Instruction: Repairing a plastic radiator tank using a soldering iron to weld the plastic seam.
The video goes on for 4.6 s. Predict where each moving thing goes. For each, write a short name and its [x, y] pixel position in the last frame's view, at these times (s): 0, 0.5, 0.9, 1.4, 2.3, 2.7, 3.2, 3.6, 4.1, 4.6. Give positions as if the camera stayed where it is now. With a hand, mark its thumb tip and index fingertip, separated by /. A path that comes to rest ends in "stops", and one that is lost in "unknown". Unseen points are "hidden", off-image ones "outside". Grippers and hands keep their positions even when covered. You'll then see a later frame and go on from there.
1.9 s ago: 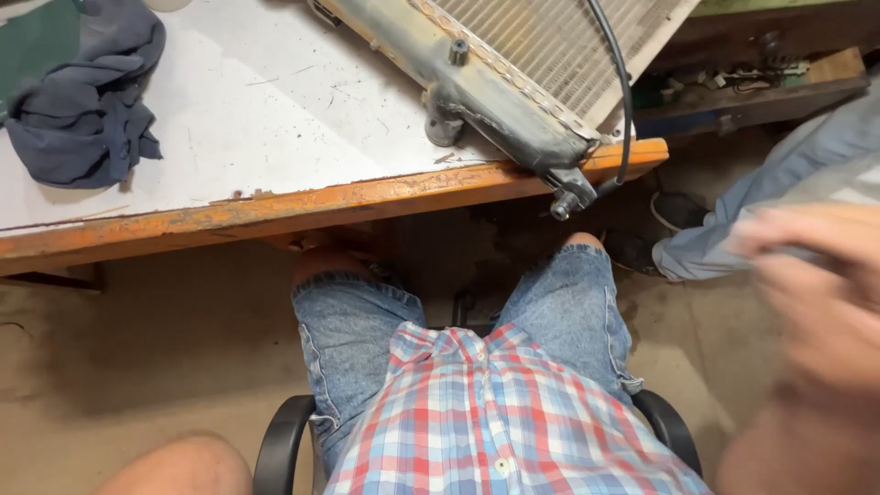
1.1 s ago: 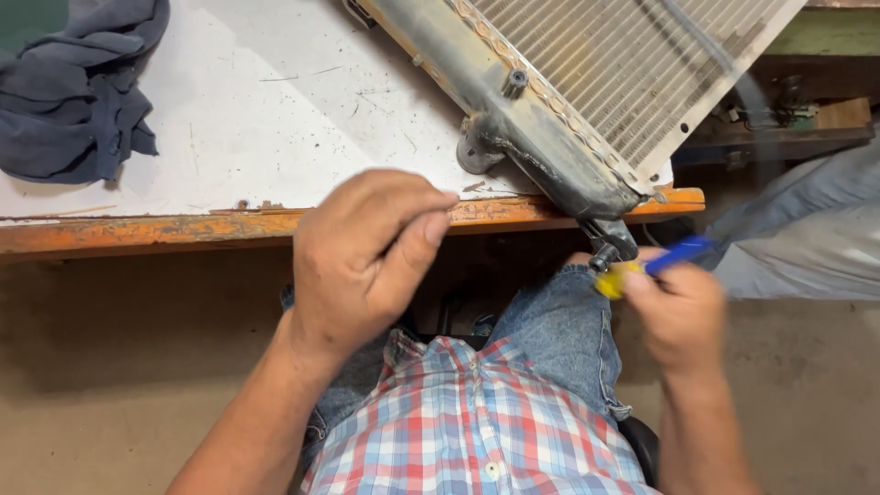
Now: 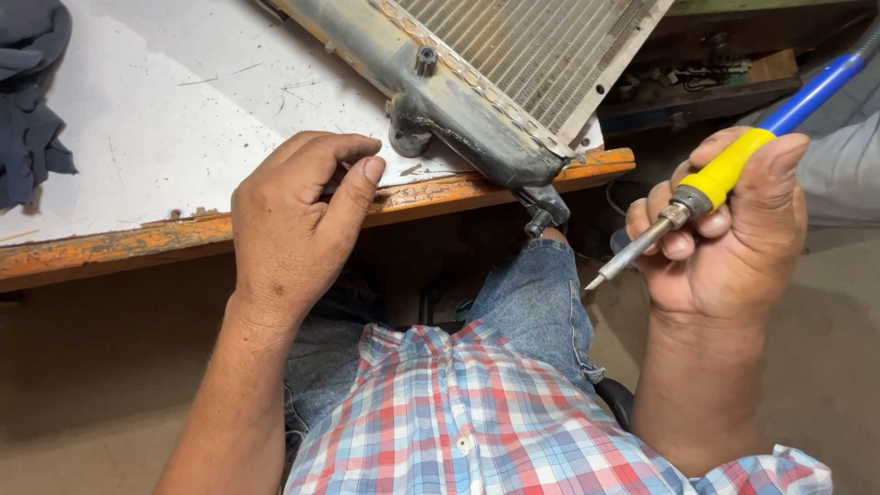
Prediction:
yellow and blue soldering iron: [729, 168] [715, 167] [705, 164] [692, 178] [604, 199] [598, 200] [594, 203] [591, 200] [589, 203] [580, 208]
car radiator with plastic tank: [512, 58] [512, 58] [512, 58] [512, 58] [498, 52] [478, 55] [487, 62] [477, 61] stops
left hand: [374, 160]/[377, 154] [374, 158]/[377, 153] [375, 159]/[378, 154] [376, 162]/[377, 153] [428, 53]/[437, 71] [425, 99]/[414, 63] [477, 196]/[442, 110] [511, 242]/[506, 183] [472, 200]/[444, 144] [468, 191]/[431, 137]
right hand: [797, 148]/[703, 167] [785, 143]/[691, 167] [770, 137]/[682, 168] [733, 152]/[667, 173] [603, 187]/[590, 181] [604, 184]/[587, 180] [600, 190]/[588, 182] [598, 187]/[584, 182] [593, 189]/[581, 185] [585, 194]/[576, 188]

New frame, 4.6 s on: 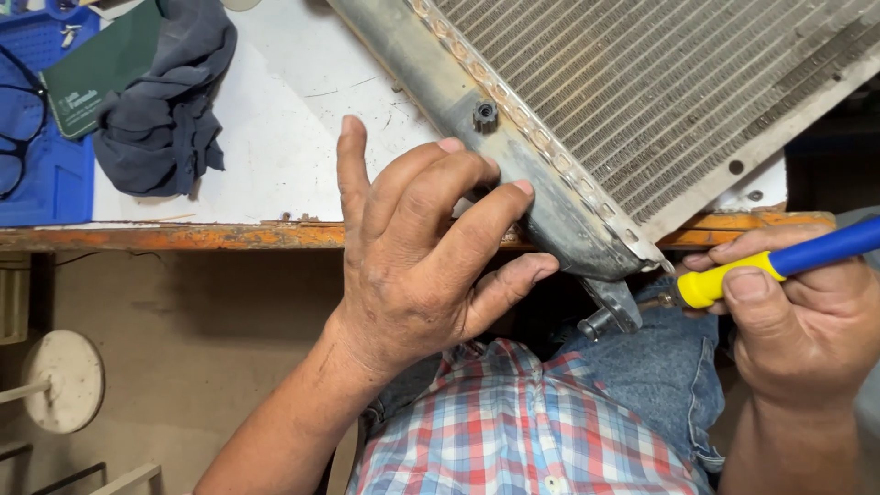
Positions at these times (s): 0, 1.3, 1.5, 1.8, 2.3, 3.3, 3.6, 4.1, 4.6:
yellow and blue soldering iron: [726, 281] [731, 293] [731, 292] [730, 294] [732, 291] [735, 290] [734, 288] [737, 279] [712, 329]
left hand: [551, 263]/[520, 188] [561, 278]/[523, 173] [539, 251]/[492, 147] [532, 245]/[474, 160] [526, 234]/[497, 160] [532, 236]/[496, 150] [521, 229]/[498, 182] [529, 238]/[496, 180] [603, 414]/[591, 318]
right hand: [737, 267]/[727, 250] [748, 279]/[737, 266] [742, 278]/[735, 266] [740, 283]/[736, 265] [743, 283]/[735, 262] [741, 284]/[739, 261] [740, 280]/[739, 259] [748, 262]/[734, 247] [716, 315]/[713, 290]

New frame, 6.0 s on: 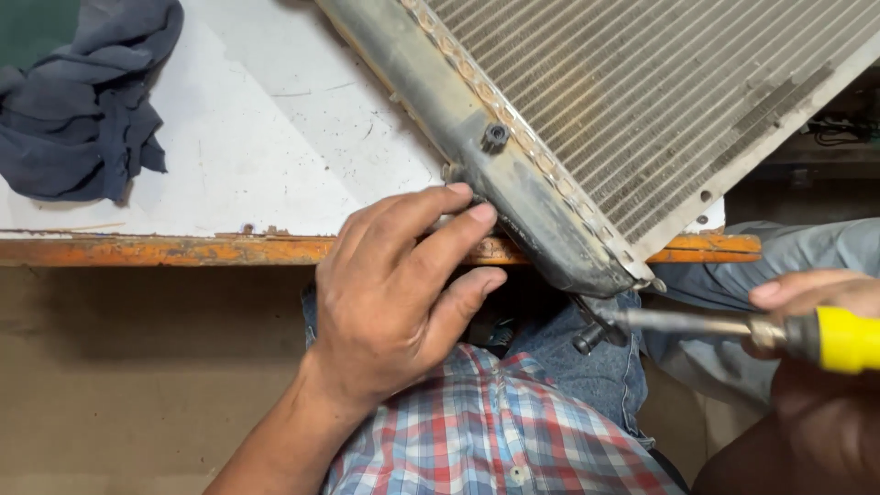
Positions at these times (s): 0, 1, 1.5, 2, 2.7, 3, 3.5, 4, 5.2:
yellow and blue soldering iron: [846, 340] [730, 223] [719, 225] [721, 238] [727, 243] [723, 239] [728, 239] [719, 241] [716, 237]
left hand: [503, 271]/[483, 216] [533, 257]/[483, 176] stops
right hand: [842, 360]/[813, 332] [756, 233]/[763, 201] [748, 236]/[742, 203] [751, 240]/[726, 228] [742, 250]/[733, 279] [747, 245]/[735, 236] [758, 244]/[712, 266] [735, 251]/[703, 244] [745, 244]/[695, 250]

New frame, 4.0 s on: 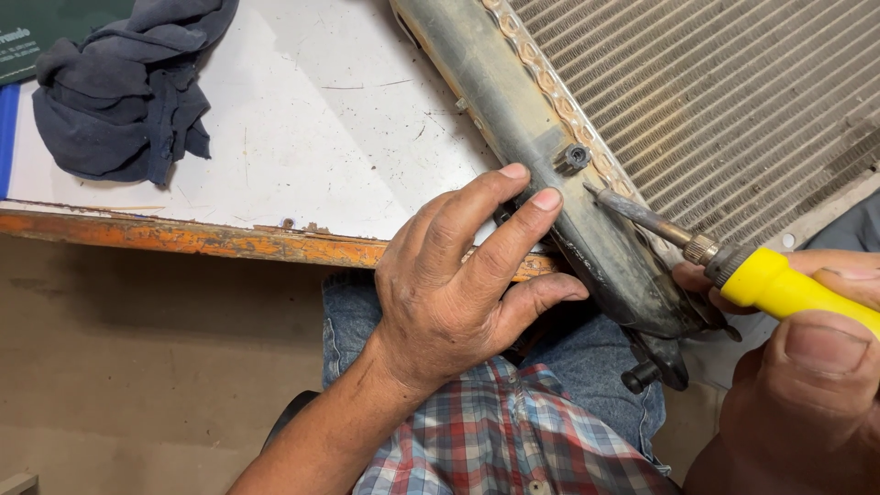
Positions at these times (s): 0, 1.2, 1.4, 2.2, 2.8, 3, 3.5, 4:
right hand: [816, 309]/[770, 291] [834, 306]/[764, 299] [836, 304]/[755, 292] [840, 308]/[779, 287] [849, 298]/[812, 287] [837, 307]/[813, 281] [847, 306]/[785, 283] [827, 316]/[760, 315]

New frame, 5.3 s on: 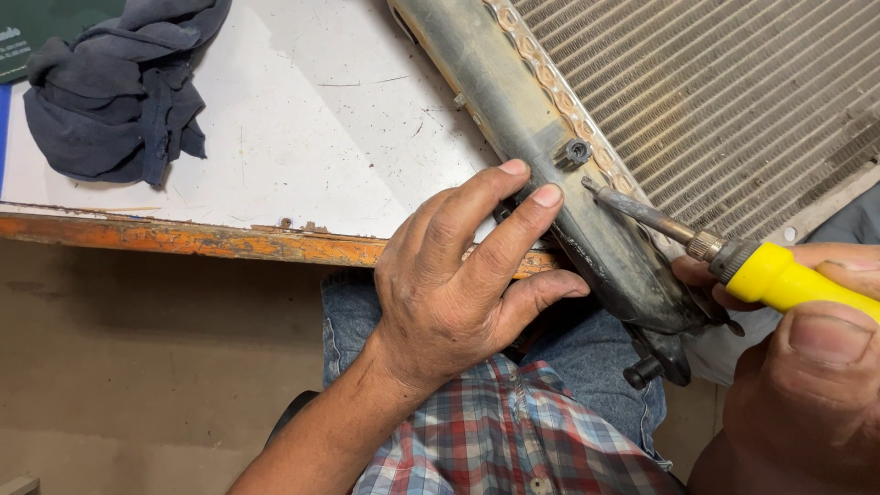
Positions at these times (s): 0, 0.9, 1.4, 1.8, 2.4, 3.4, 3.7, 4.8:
right hand: [835, 284]/[761, 279] [855, 304]/[816, 273] [834, 310]/[794, 280] [854, 315]/[820, 277] [847, 326]/[828, 276] [861, 327]/[821, 282] [863, 313]/[823, 290] [851, 298]/[757, 299]

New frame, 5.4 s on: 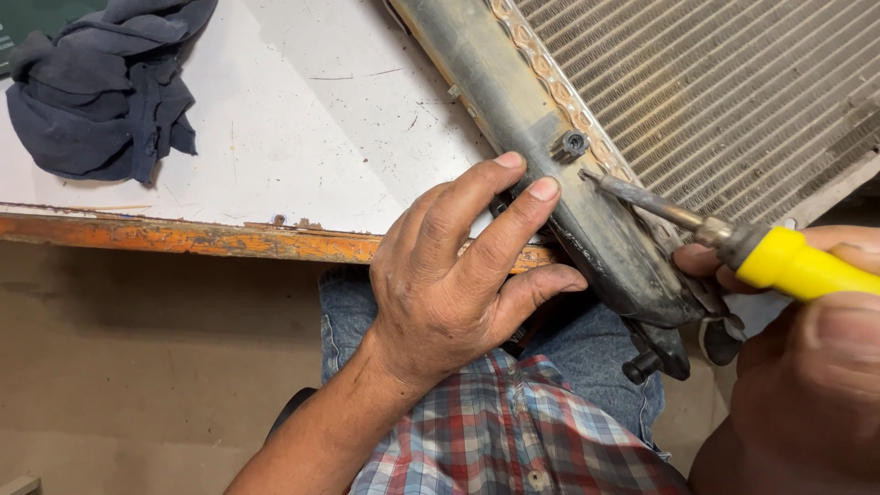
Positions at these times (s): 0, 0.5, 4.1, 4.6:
yellow and blue soldering iron: [808, 269] [810, 268] [766, 298] [825, 314]
right hand: [819, 296]/[763, 306] [851, 278]/[788, 297] [769, 273]/[768, 248] [760, 252]/[759, 234]

